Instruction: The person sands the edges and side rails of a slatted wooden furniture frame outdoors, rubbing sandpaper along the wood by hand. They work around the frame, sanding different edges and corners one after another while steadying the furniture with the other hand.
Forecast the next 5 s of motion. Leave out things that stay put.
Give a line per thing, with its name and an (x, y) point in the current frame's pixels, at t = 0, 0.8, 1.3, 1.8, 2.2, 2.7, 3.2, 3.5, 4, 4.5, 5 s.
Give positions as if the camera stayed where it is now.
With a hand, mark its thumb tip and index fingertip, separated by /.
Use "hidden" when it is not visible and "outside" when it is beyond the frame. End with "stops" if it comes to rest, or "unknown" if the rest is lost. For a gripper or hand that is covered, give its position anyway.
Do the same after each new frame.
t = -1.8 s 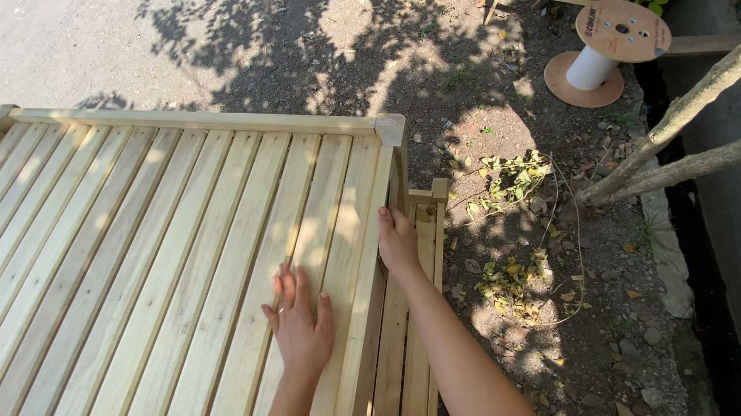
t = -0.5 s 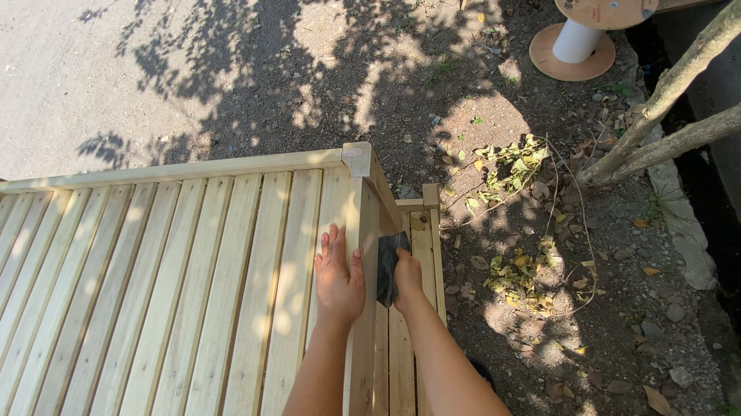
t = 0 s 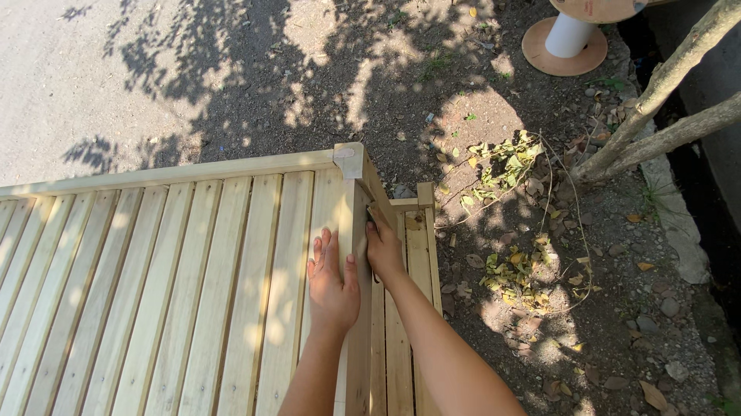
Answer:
dark gray sandpaper sheet with tan backing: (370, 220) (371, 224) (371, 226) (373, 209) (371, 219) (372, 221) (366, 227) (366, 324) (362, 313) (365, 323) (361, 298)
right hand: (367, 219)/(370, 206) (363, 250)/(362, 228) (376, 220)/(365, 232) (371, 216)/(356, 218) (371, 230)/(370, 216) (365, 224)/(350, 217) (362, 236)/(359, 210) (362, 322)/(355, 289) (358, 310)/(354, 277) (363, 325)/(361, 296) (358, 299)/(352, 268)

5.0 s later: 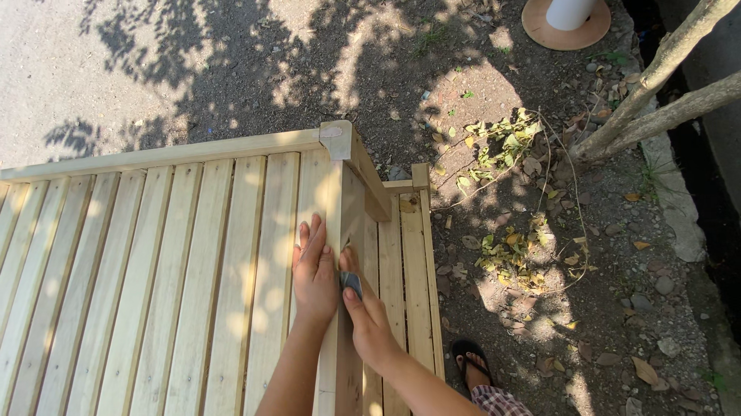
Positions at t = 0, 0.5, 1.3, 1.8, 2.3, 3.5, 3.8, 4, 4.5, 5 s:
dark gray sandpaper sheet with tan backing: (351, 284) (359, 253) (363, 237) (361, 227) (367, 219) (355, 385) outside (358, 339) (362, 289) (358, 302)
left hand: (325, 249)/(325, 222) (329, 243)/(327, 217) (333, 236)/(329, 212) (334, 232)/(331, 208) (334, 231)/(331, 208) outside/(313, 380) outside/(322, 412) outside/(322, 413) outside outside
right hand: (347, 285)/(341, 253) (357, 259)/(358, 235) (364, 238)/(348, 238) (365, 215)/(344, 219) (368, 207)/(350, 210) (347, 402)/(346, 354) outside (352, 354)/(344, 319) (355, 299)/(354, 274) (347, 314)/(350, 280)

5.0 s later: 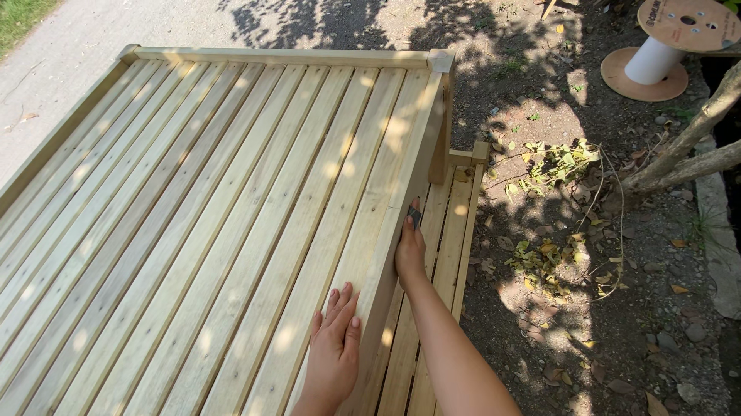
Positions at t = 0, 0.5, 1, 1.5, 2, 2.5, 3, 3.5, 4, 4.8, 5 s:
dark gray sandpaper sheet with tan backing: (415, 217) (413, 228) (411, 234) (409, 248) (414, 223) (402, 228) (412, 203) (428, 184) (417, 193) outside outside
left hand: (355, 317)/(355, 291) (354, 316)/(355, 291) (354, 320)/(354, 294) (353, 320)/(354, 296) (381, 258)/(372, 234) (376, 261)/(369, 236) (377, 259)/(369, 235) (380, 260)/(371, 237) (380, 247)/(372, 226) outside outside/(314, 411)
right hand: (406, 219)/(411, 203) (408, 232)/(407, 220) (408, 236)/(413, 225) (405, 248)/(409, 235) (412, 224)/(410, 209) (397, 232)/(402, 207) (408, 206)/(414, 188) (426, 188)/(409, 189) (416, 196)/(412, 184) outside outside

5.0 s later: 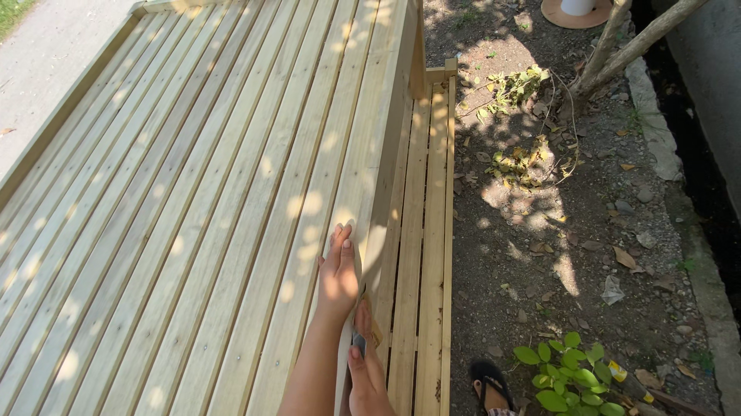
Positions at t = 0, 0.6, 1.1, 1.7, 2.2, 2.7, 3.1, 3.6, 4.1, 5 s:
dark gray sandpaper sheet with tan backing: (358, 343) (379, 214) (382, 238) (389, 185) (391, 150) (393, 187) (393, 195) (392, 183) (382, 199) (391, 146)
left hand: (347, 246)/(349, 230) (358, 220)/(356, 203) (357, 220)/(355, 204) (356, 220)/(354, 205) (356, 224)/(354, 209) (355, 224)/(353, 209) (354, 223)/(353, 208) (354, 222)/(353, 208) (352, 223)/(351, 207) (357, 231)/(355, 215)
right hand: (356, 344)/(362, 312) (375, 220)/(376, 198) (380, 226)/(381, 209) (386, 189)/(389, 181) (388, 148)/(389, 140) (393, 181)/(389, 175) (391, 191)/(388, 184) (391, 185)/(390, 177) (382, 199)/(383, 187) (388, 145)/(390, 133)

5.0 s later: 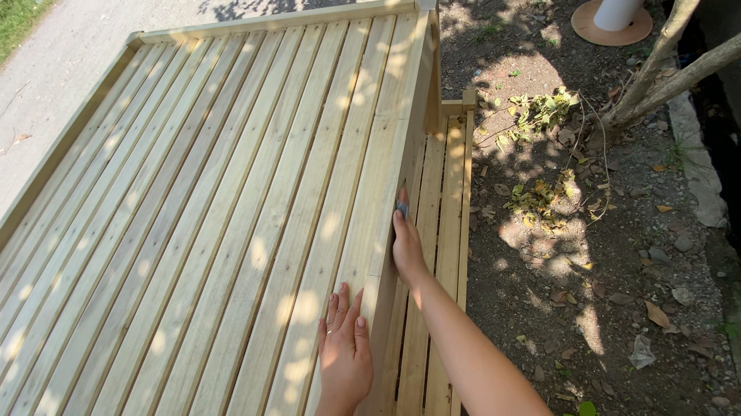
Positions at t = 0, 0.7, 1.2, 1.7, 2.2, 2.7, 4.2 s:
dark gray sandpaper sheet with tan backing: (401, 210) (414, 157) (411, 73) (287, 346) outside (333, 302) outside
left hand: (359, 319)/(358, 293) (379, 241)/(362, 219) (337, 218)/(311, 207) outside outside (315, 310)/(314, 340) outside
right hand: (398, 212)/(401, 193) (384, 169)/(387, 144) (377, 109)/(362, 91) (305, 411)/(264, 415) outside (231, 371)/(211, 396) (226, 397)/outside

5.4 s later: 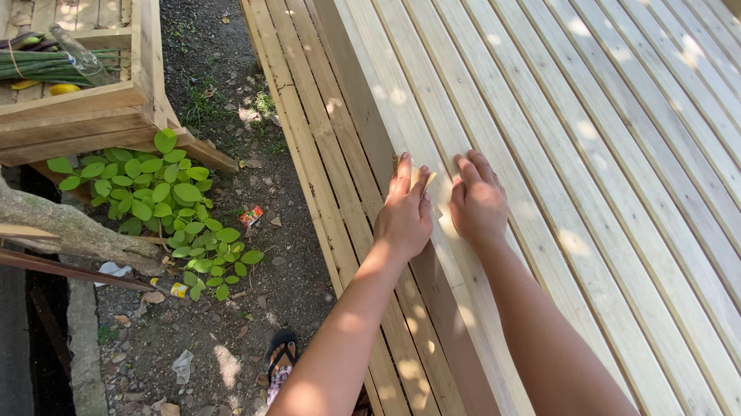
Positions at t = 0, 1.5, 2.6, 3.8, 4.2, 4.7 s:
dark gray sandpaper sheet with tan backing: (412, 176) (410, 204) (385, 177) (353, 122) (387, 188) (374, 160)
left hand: (428, 199)/(429, 171) (414, 215)/(396, 190) (394, 182)/(399, 166) (362, 123)/(379, 126) (394, 193)/(412, 192) (378, 164)/(389, 161)
right hand: (460, 183)/(458, 158) (456, 189)/(456, 162) (455, 190)/(458, 163) (460, 200)/(462, 172) (429, 129)/(427, 106) (414, 124)/(414, 100)

